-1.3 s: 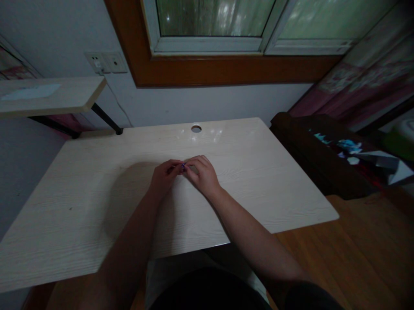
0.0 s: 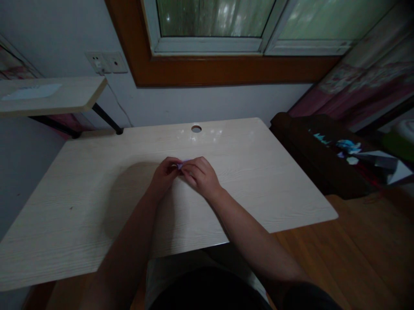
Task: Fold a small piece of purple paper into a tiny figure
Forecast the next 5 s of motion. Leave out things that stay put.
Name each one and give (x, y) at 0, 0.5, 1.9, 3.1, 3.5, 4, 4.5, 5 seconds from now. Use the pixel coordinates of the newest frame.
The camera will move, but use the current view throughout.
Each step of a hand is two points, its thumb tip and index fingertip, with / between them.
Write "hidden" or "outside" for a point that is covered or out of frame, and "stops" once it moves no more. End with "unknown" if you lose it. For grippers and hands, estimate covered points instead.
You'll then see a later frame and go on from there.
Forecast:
right hand: (184, 173)/(180, 170) (186, 169)/(184, 165) (189, 167)/(185, 164) (187, 166)/(186, 165) (186, 167)/(185, 163) stops

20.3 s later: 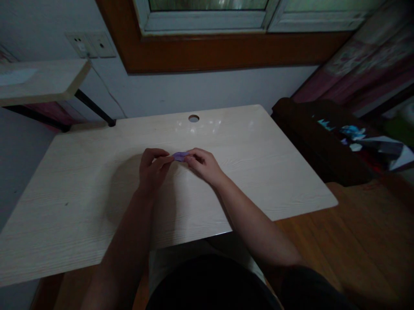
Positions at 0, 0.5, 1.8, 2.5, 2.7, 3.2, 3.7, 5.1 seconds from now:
left hand: (173, 160)/(172, 160) (173, 158)/(171, 152) (176, 155)/(174, 158) (176, 156)/(173, 151) (175, 156)/(172, 150) (175, 156)/(177, 155) (181, 158)/(174, 155) (181, 157)/(177, 156)
right hand: (185, 158)/(184, 158) (183, 158)/(183, 160) (188, 153)/(185, 151) (184, 158)/(184, 153) (184, 158)/(184, 151) (186, 156)/(185, 150) (185, 158)/(183, 153) (183, 159)/(179, 156)

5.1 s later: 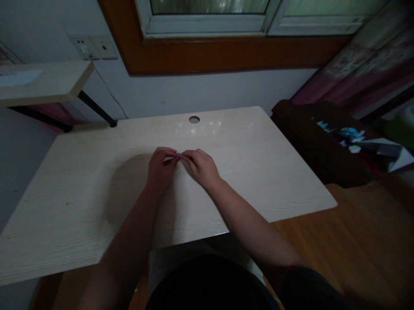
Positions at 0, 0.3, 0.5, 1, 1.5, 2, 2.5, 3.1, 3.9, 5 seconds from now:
left hand: (181, 158)/(178, 156) (180, 159)/(177, 159) (181, 160)/(177, 158) (181, 160)/(176, 157) (177, 157)/(173, 155) (179, 157)/(172, 150) (178, 156)/(174, 153) (183, 159)/(176, 152) (179, 155)/(178, 155) (181, 159)/(181, 159)
right hand: (183, 159)/(179, 157) (186, 157)/(184, 156) (188, 156)/(185, 155) (187, 157)/(184, 156) (187, 156)/(186, 152) (185, 156)/(183, 154) stops

